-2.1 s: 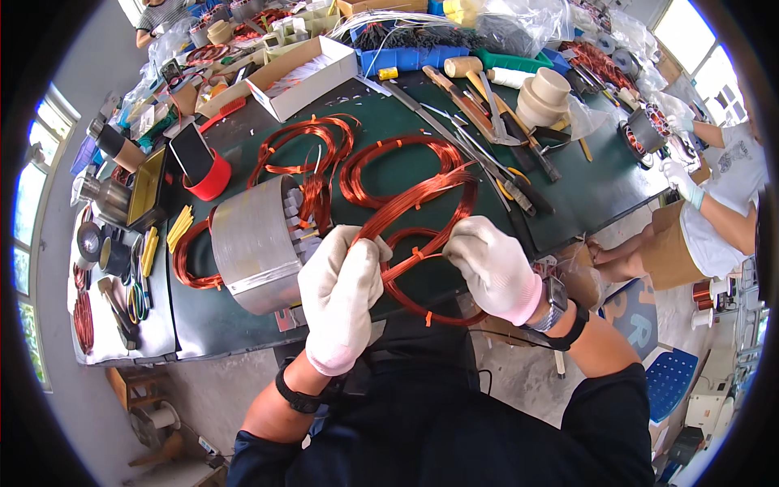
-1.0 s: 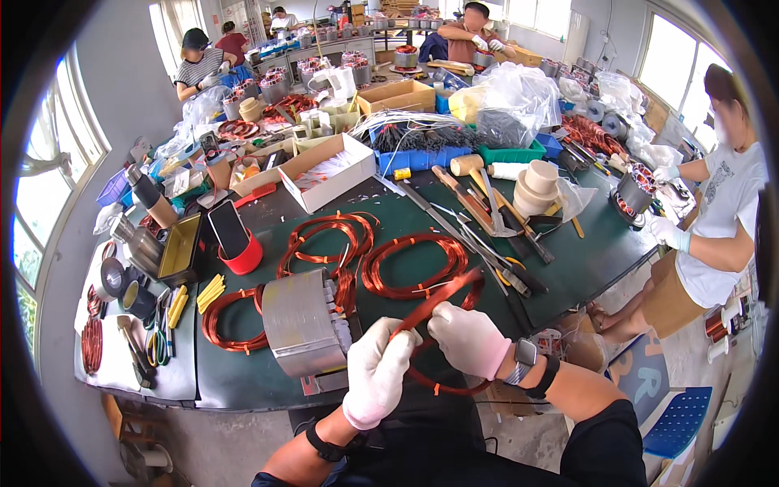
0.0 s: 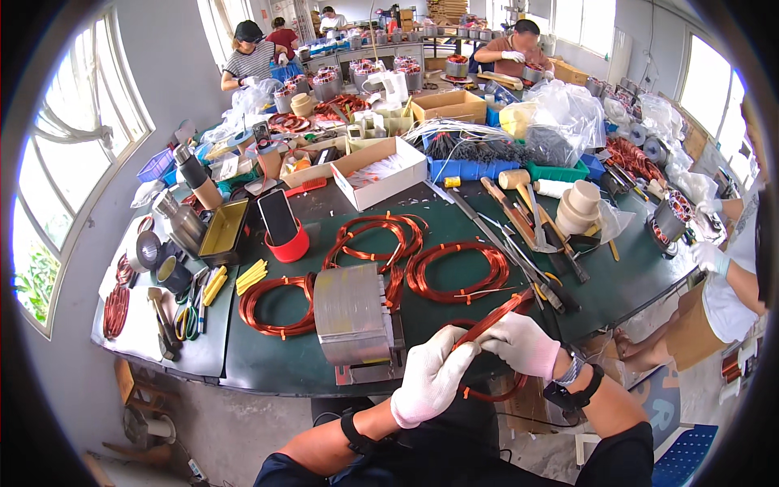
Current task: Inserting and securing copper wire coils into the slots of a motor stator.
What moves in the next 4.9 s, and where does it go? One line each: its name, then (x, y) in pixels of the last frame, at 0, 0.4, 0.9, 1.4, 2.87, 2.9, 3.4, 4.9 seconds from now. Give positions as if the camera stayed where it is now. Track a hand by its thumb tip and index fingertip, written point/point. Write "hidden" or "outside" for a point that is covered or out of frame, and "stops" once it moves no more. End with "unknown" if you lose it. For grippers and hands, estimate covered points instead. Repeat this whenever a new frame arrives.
copper wire coil: (489, 324) (498, 336) (480, 298) (467, 283) (468, 292) (467, 292) (467, 290) (448, 302)
left hand: (469, 344)/(473, 341) (483, 357)/(482, 354) (429, 319)/(439, 313) (395, 288)/(414, 299) (414, 296)/(410, 278) (416, 298)/(412, 278) (413, 294)/(413, 265) unknown
right hand: (487, 348)/(483, 342) (484, 340)/(484, 336) (527, 332)/(523, 326) (623, 342)/(625, 340) (427, 340)/(426, 324) (426, 341)/(424, 330) (425, 334)/(427, 331) (428, 339)/(434, 280)

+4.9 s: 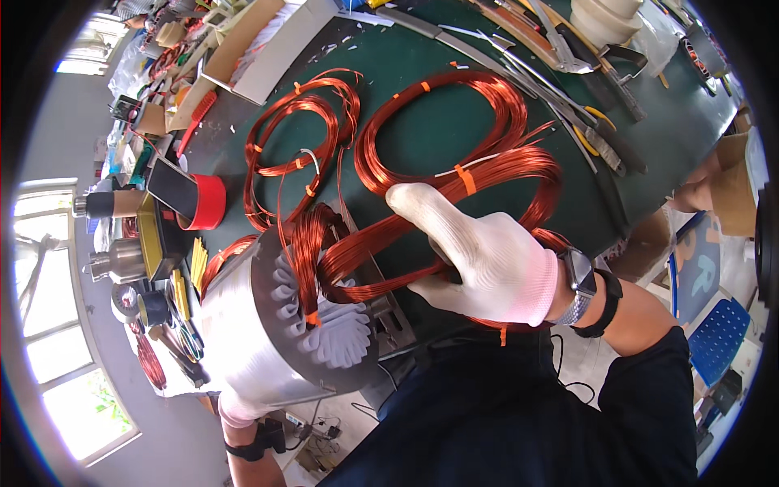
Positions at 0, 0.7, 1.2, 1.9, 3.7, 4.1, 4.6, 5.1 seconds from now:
copper wire coil: (438, 219) (441, 255) (443, 259) (429, 232) (215, 290) (211, 287) (197, 328) (203, 291)
steel motor stator: (282, 319) (282, 319) (282, 319) (282, 319) (282, 319) (289, 317) (288, 335) (286, 307)
right hand: (426, 287)/(394, 196) (419, 289)/(382, 214) (422, 298)/(386, 226) (379, 305)/(324, 258) (334, 206)/(329, 187) (302, 160)/(292, 224) (225, 186)/(232, 217) (325, 225)/(335, 226)

